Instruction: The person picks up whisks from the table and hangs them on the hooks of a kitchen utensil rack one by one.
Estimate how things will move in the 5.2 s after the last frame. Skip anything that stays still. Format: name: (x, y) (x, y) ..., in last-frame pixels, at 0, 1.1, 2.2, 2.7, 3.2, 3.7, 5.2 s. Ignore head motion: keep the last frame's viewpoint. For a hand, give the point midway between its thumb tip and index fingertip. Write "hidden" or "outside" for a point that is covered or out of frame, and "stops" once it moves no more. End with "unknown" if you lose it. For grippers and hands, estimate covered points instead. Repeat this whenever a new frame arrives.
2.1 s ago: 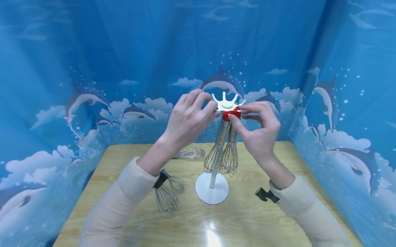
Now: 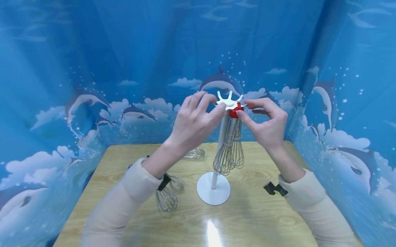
left hand: (221, 109) (182, 135) (153, 152) (138, 157) (130, 165) (127, 173) (124, 177)

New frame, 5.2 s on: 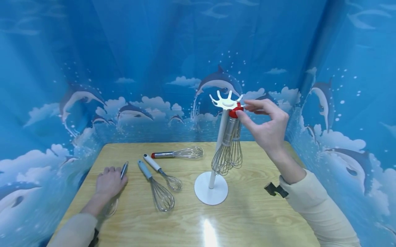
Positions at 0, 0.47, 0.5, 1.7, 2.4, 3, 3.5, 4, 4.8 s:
small all-steel whisk: (118, 189) (118, 188) (119, 187) (139, 179) (155, 172) (171, 165) (179, 161) (186, 154) (196, 149)
left hand: (121, 176) (122, 174) (122, 174) (143, 164) (158, 163) (174, 157) (183, 149) (191, 144) (202, 138)

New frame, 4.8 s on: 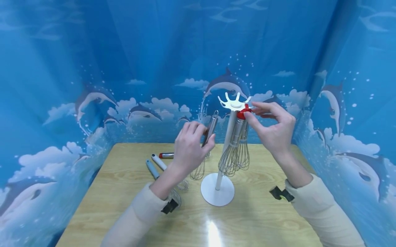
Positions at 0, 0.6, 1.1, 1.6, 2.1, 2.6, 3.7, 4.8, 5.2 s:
small all-steel whisk: (205, 145) (211, 142) (216, 141) (217, 140) (217, 140) (219, 140) (224, 143) stops
left hand: (210, 135) (217, 133) (222, 132) (223, 132) (224, 130) (225, 132) (226, 127) (195, 132) (184, 138)

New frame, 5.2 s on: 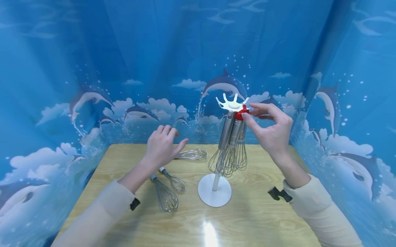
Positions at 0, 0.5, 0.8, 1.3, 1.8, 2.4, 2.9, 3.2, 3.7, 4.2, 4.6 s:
whisk with light blue handle: (160, 187) (160, 187) (160, 187) (160, 187) (160, 187) (160, 187) (159, 186) (158, 186) (152, 190) stops
left hand: (181, 139) (168, 144) (159, 146) (151, 152) (148, 159) (146, 164) (146, 166) (145, 166) (143, 167) (142, 170) (142, 171)

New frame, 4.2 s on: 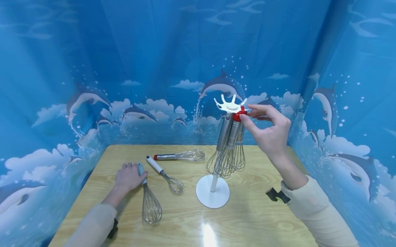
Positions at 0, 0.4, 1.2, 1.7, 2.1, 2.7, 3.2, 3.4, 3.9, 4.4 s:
whisk with light blue handle: (147, 192) (147, 192) (143, 194) (142, 194) (141, 193) (141, 191) (141, 189) (140, 188) (141, 185) (143, 182)
left hand: (140, 171) (140, 173) (139, 174) (141, 174) (142, 172) (145, 165) (147, 163) (147, 163) (148, 160) (151, 159)

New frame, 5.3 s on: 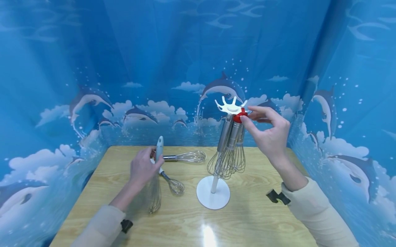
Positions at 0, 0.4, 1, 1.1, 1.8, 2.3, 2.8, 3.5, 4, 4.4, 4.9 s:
whisk with light blue handle: (156, 174) (161, 170) (170, 164) (172, 163) (184, 155) (191, 150) (197, 145) (203, 141) (204, 140) (204, 141) (204, 143)
left hand: (159, 153) (164, 150) (174, 145) (176, 144) (189, 137) (197, 131) (204, 128) (210, 124) (211, 122) (212, 122) (213, 125)

